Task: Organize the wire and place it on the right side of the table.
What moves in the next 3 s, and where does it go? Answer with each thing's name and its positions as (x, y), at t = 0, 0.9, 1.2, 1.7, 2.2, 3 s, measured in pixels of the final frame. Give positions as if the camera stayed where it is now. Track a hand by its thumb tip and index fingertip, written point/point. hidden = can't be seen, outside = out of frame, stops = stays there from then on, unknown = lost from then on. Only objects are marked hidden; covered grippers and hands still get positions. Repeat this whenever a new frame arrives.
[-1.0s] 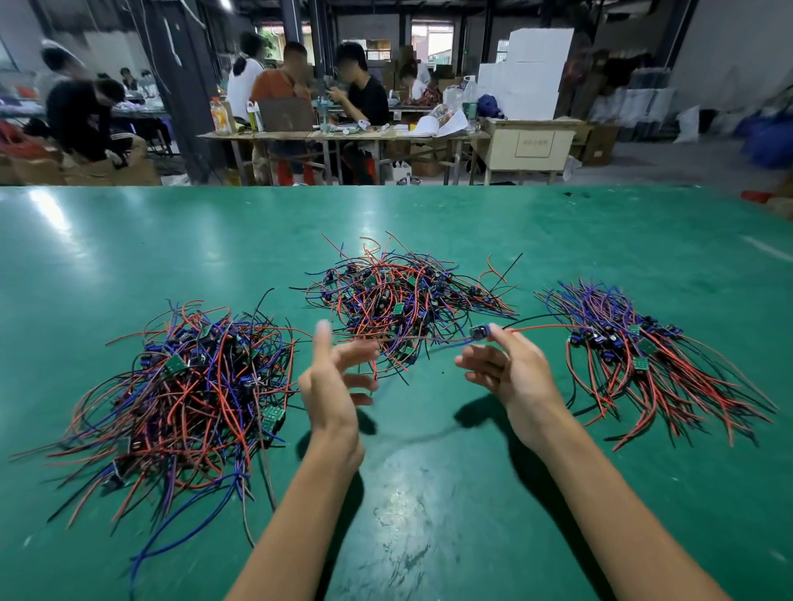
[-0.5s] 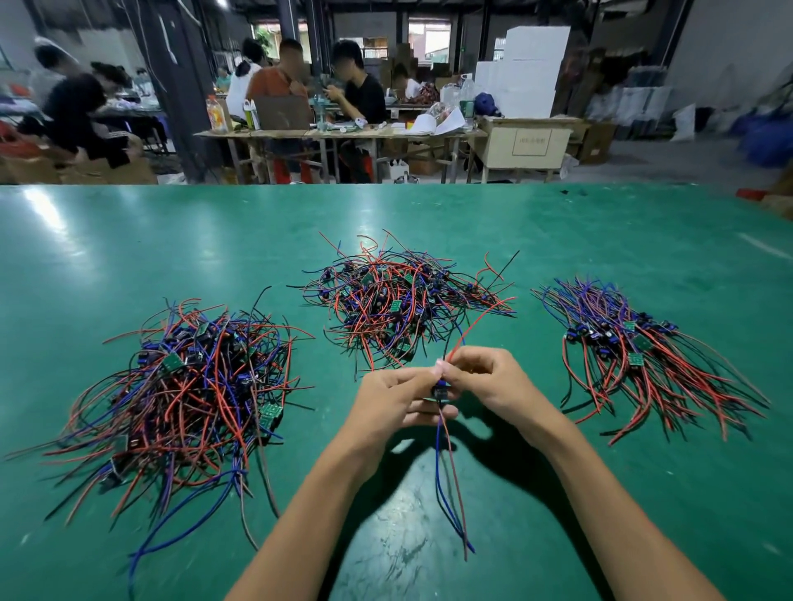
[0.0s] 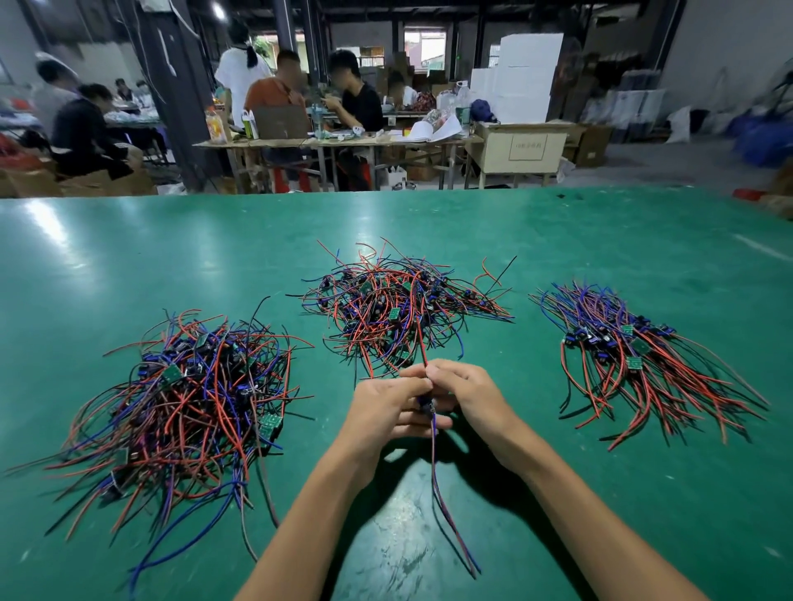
small circuit board with red, black and blue wires: (428, 401) (398, 360) (411, 356) (458, 352) (505, 310) (560, 287)
left hand: (430, 385)/(448, 396) (399, 344)/(410, 349) (405, 343)/(410, 355) (384, 345)/(386, 353) (411, 361)/(409, 356) (397, 355)/(406, 348)
right hand: (425, 371)/(403, 377) (415, 382)/(423, 361) (422, 358)/(416, 363) (472, 338)/(463, 346) (520, 289)/(507, 287) (561, 266)/(542, 262)

